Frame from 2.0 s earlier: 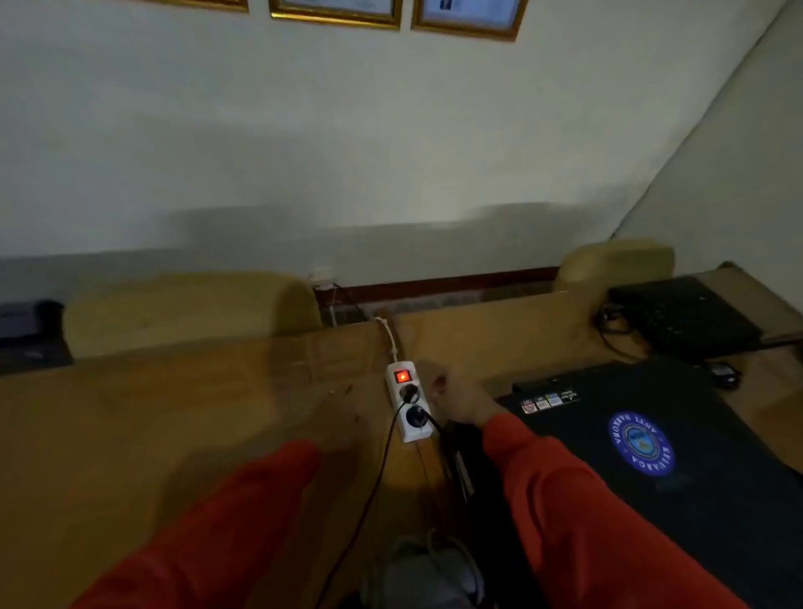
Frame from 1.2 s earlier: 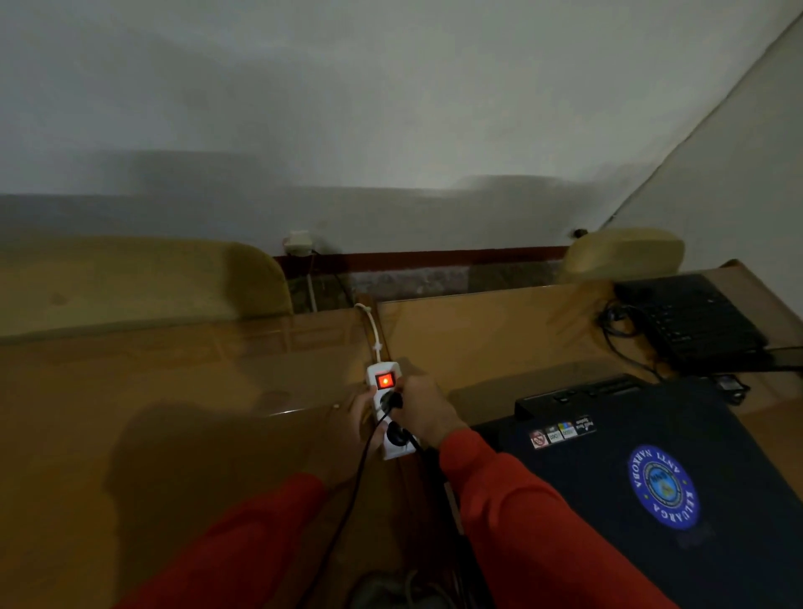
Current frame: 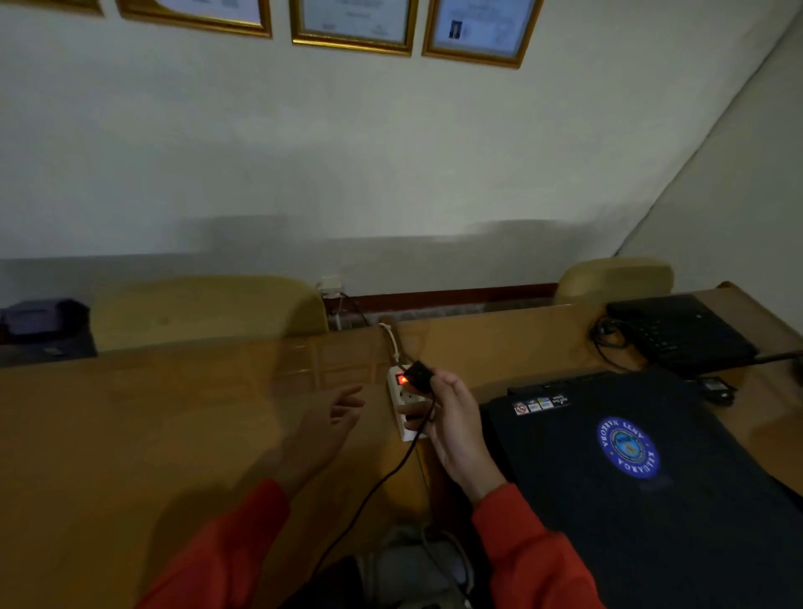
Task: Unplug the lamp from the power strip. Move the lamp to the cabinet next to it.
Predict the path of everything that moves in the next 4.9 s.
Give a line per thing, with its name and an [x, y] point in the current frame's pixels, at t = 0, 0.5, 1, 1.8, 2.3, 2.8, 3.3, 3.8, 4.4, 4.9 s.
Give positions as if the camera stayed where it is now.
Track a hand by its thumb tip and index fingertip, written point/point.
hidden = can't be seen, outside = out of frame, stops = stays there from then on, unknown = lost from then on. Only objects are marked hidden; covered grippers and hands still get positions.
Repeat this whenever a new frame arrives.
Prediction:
black desk lamp: [326, 593] [326, 593] [326, 593] outside outside outside outside outside hidden hidden
black lamp plug: [419, 375] [442, 447] [456, 563] outside outside outside outside outside hidden hidden
left hand: [355, 411]/[360, 386] [306, 461]/[320, 440] outside outside outside outside outside unknown
right hand: [434, 379]/[423, 371] [456, 451]/[452, 443] [466, 571]/[457, 537] outside outside outside outside outside unknown

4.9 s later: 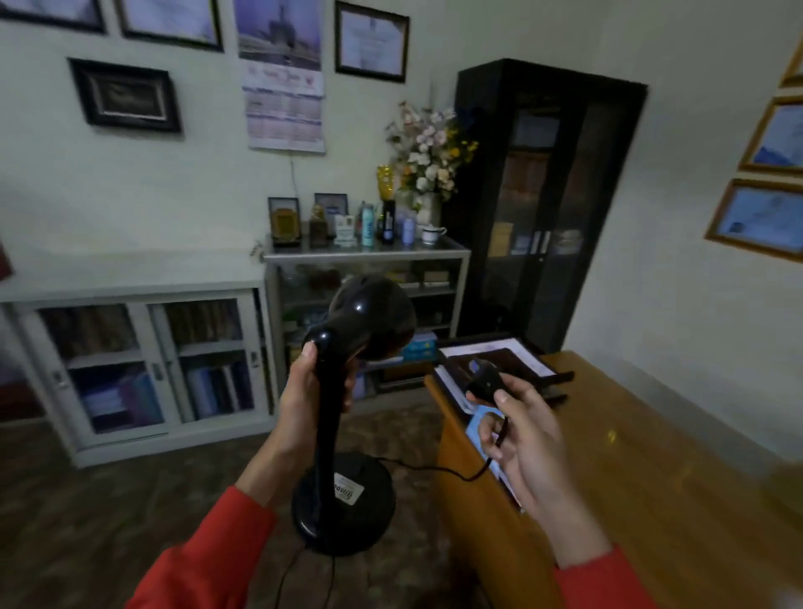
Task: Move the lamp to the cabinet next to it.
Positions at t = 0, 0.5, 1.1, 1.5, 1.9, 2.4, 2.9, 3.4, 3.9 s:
black desk lamp: [331, 404] [218, 309] [154, 268] [121, 240] [122, 229] [154, 217] [188, 223] [197, 224] [198, 231]
black lamp plug: [486, 383] [335, 282] [240, 242] [205, 224] [204, 218] [218, 209] [235, 212] [245, 222] [247, 227]
left hand: [322, 342]/[364, 352] [198, 260]/[234, 267] [132, 227]/[168, 238] [104, 205]/[132, 213] [106, 196]/[133, 206] [143, 193]/[163, 199] [178, 201]/[195, 207] [190, 204]/[204, 211] [191, 222]/[199, 222]
right hand: [494, 394]/[488, 376] [344, 289]/[338, 281] [249, 248]/[242, 242] [212, 229]/[208, 224] [209, 221]/[207, 217] [223, 213]/[221, 209] [239, 216]/[236, 212] [249, 224]/[248, 223] [251, 229]/[249, 227]

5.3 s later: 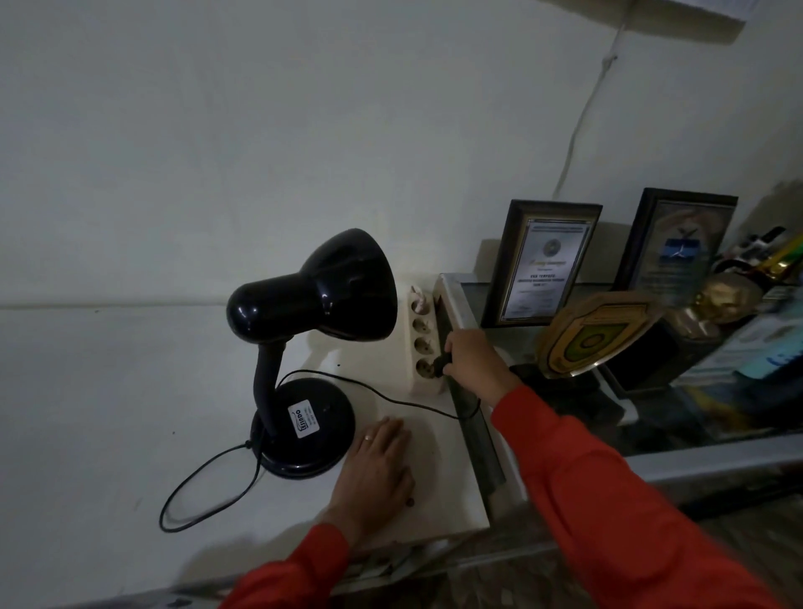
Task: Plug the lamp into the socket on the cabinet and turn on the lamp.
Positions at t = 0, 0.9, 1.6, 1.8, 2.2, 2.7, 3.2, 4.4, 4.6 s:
black desk lamp: [271, 354] [271, 354] [271, 354] [271, 354] [289, 351] [317, 357] [320, 369] [341, 375] [342, 376]
black lamp plug: [440, 364] [426, 366] [425, 366] [424, 367] [421, 369] [421, 369] hidden hidden hidden
left hand: [408, 477]/[407, 435] [409, 467]/[406, 423] [401, 470]/[410, 435] [376, 484]/[395, 468] [270, 448]/[255, 410] [287, 453]/[296, 393] [287, 457]/[319, 408] [294, 456]/[329, 421] [296, 458]/[328, 421]
right hand: [448, 364]/[449, 353] [421, 367]/[434, 353] [423, 365]/[432, 360] [405, 377]/[403, 357] [310, 435]/[337, 391] [304, 452]/[354, 413] [303, 477]/[361, 450] [291, 497]/[352, 464] [282, 498]/[354, 463]

